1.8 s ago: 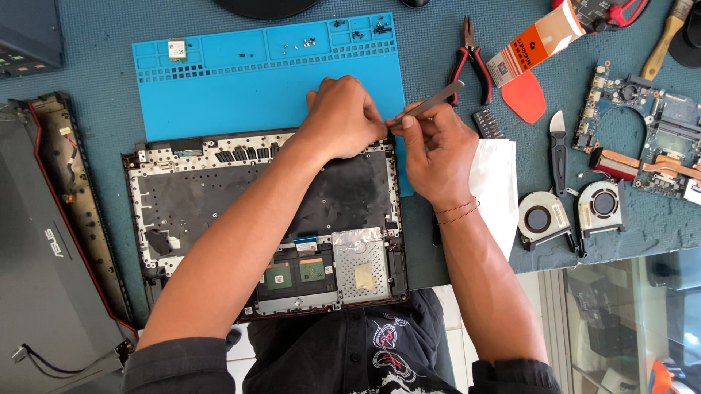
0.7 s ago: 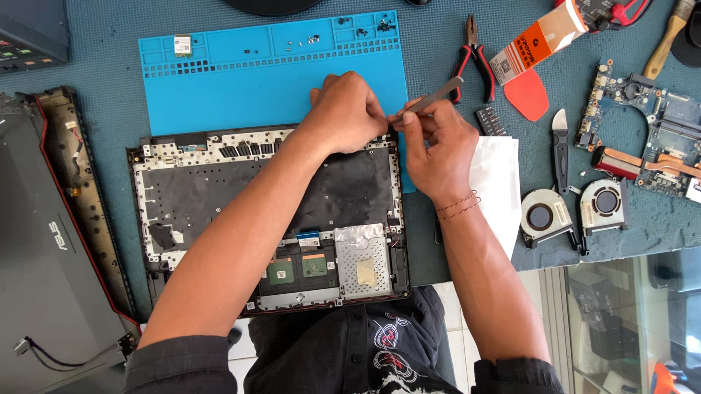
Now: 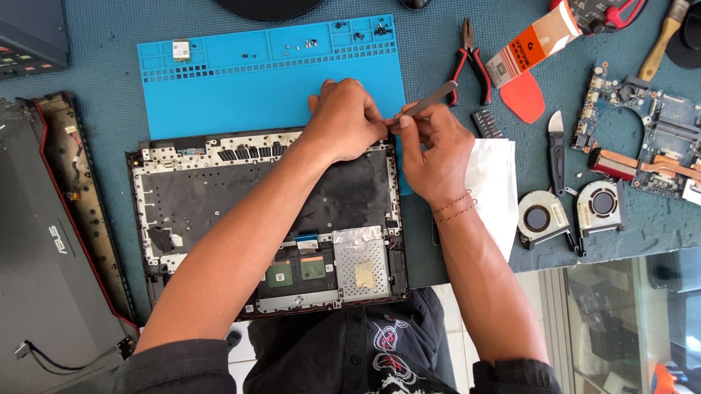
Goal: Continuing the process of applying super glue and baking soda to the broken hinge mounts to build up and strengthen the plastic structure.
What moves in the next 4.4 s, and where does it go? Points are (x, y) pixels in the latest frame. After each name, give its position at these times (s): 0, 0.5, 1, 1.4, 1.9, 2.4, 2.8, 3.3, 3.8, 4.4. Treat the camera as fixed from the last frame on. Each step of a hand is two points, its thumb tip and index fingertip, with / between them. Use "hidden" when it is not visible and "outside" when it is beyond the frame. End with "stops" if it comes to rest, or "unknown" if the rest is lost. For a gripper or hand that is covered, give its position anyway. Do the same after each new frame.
silver metal tweezers: (423, 104) (465, 91) (442, 97) (420, 103) (405, 112) (400, 114) (397, 114) (394, 120) (429, 107) (422, 121)
left hand: (381, 132)/(378, 134) (359, 123)/(382, 131) (375, 144)/(379, 126) (381, 171)/(378, 134) (377, 163)/(373, 137) (380, 164)/(373, 139) (380, 169)/(373, 139) (381, 170)/(374, 139) (377, 176)/(377, 137) (338, 169)/(339, 131)
right hand: (407, 114)/(408, 117) (457, 104)/(486, 64) (457, 105)/(445, 99) (407, 98)/(425, 112) (391, 107)/(406, 120) (386, 108)/(401, 124) (382, 110)/(401, 123) (375, 117)/(396, 127) (401, 96)/(418, 116) (417, 134)/(435, 137)

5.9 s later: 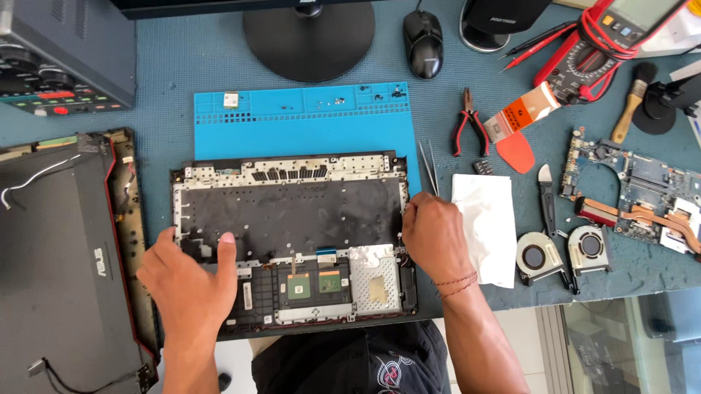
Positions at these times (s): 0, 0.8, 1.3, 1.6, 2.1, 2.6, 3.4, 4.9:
silver metal tweezers: (430, 175) (429, 169) (439, 151) (447, 140) (436, 143) (425, 142) (421, 141) (459, 138)
left hand: (227, 240)/(173, 233) (386, 202)/(379, 182) (391, 154)/(394, 156) (389, 154)/(392, 154) (385, 152)/(394, 156) (377, 152)/(390, 157) (378, 150)/(390, 156) (385, 153)/(385, 156)
right hand: (417, 206)/(416, 222) (424, 173)/(438, 160) (440, 145)/(443, 143) (439, 143)/(439, 131) (426, 143)/(428, 148) (420, 141)/(425, 152) (419, 140)/(425, 152) (447, 131)/(455, 126)

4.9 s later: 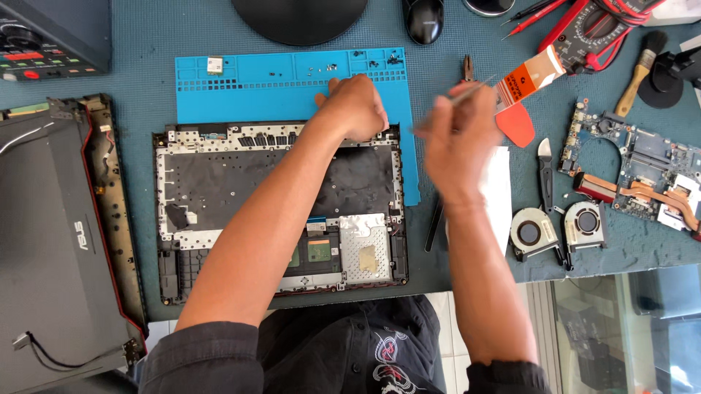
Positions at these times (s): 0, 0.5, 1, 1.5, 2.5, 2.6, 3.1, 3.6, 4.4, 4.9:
silver metal tweezers: (455, 103) (432, 154) (432, 133) stops
black laptop palmrest case with keyboard backplate: (280, 210) (280, 210) (285, 208) (286, 209) (279, 207) (278, 204) (271, 193) (282, 211) (291, 214) (291, 214)
left hand: (378, 124)/(379, 128) (382, 129)/(382, 112) (217, 226)/(169, 209) (208, 222)/(141, 214) (37, 309)/(81, 255) (45, 307)/(79, 254) (31, 305)/(55, 237) (56, 309)/(86, 259) (225, 276)/(159, 254) (242, 270)/(170, 245)
right hand: (444, 99)/(452, 94) (421, 159)/(439, 154) (392, 167)/(405, 181) (404, 163)/(408, 153) (416, 150)/(412, 144) (417, 150)/(411, 143) (421, 143)/(408, 145) (419, 153)/(412, 148) (408, 158)/(404, 137) (407, 145)/(408, 140)

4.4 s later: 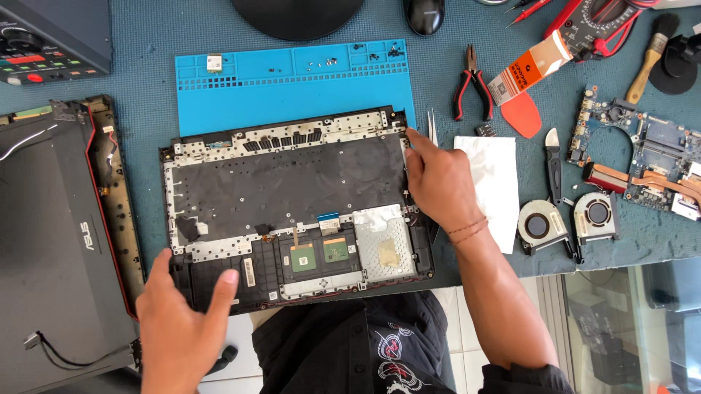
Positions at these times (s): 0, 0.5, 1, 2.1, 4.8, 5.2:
black laptop palmrest case with keyboard backplate: (294, 212) (293, 211) (292, 207) (288, 212) (307, 283) (231, 266)
left hand: (229, 275)/(164, 254) (246, 269)/(174, 245) (224, 242)/(158, 223) (172, 272)/(176, 270) outside/(210, 353) (53, 328)/(77, 355)
right hand: (411, 153)/(407, 131) (409, 139)/(411, 134) (402, 116)/(408, 134) (360, 78)/(383, 94) (288, 113)/(316, 119) (324, 106)/(338, 123)

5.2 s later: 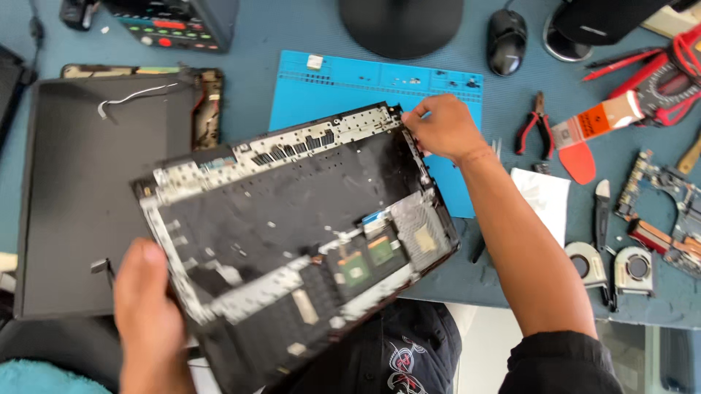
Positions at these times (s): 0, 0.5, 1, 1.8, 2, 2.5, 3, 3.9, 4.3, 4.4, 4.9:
silver metal tweezers: (496, 150) (496, 150) (496, 150) (496, 150) (496, 150) (496, 150) (496, 150) (496, 150) (494, 174) (491, 169) (507, 125)
black laptop palmrest case with keyboard backplate: (298, 239) (335, 214) (349, 208) (341, 208) stops
left hand: (155, 250)/(166, 280) (206, 205)/(212, 234) (246, 180)/(238, 178) (298, 153)/(241, 151) (364, 153)/(329, 135) (445, 141)/(451, 143) (444, 142)/(456, 145) (444, 144)/(454, 148) (447, 145)/(453, 149) (447, 145)/(452, 149) (443, 139)/(452, 151)
right hand: (407, 117)/(416, 134) (473, 133)/(470, 132) (486, 143)/(480, 151) (469, 154)/(466, 164) (466, 157)/(465, 168) (467, 154)/(463, 151) (463, 154)/(463, 155) (496, 156)/(501, 160) (490, 178)/(498, 182) (490, 174)/(494, 178) (488, 132)/(517, 119)

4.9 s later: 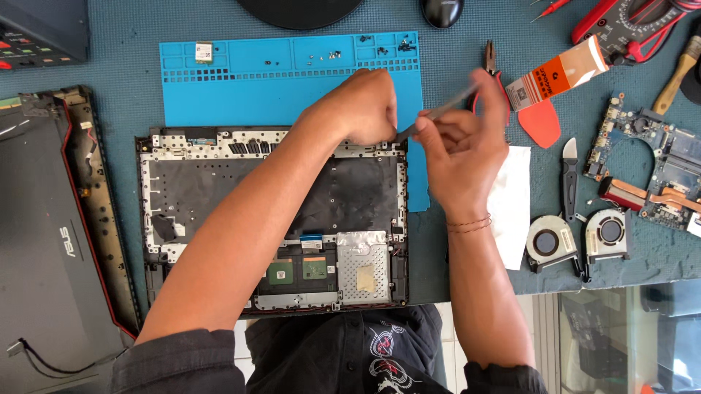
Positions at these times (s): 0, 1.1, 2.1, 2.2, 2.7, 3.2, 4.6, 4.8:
silver metal tweezers: (440, 112) (435, 116) (461, 122) (474, 116) (427, 166) (432, 183) hidden hidden
orange and white glue box: (555, 74) (555, 74) (555, 74) (555, 74) (555, 74) (555, 74) (493, 126) (497, 119)
left hand: (377, 128)/(389, 140) (386, 133)/(390, 138) (383, 132)/(384, 139) (386, 134)/(387, 140) (401, 144)/(393, 139) (394, 135)/(393, 138) (491, 149)/(498, 129) (492, 149)/(498, 120)
right hand: (423, 118)/(455, 97) (431, 113)/(433, 115) (441, 117)/(452, 118) (442, 137)/(460, 125) (418, 177)/(434, 165) (431, 157)/(443, 141) (513, 135)/(512, 142) (527, 126)/(524, 131)

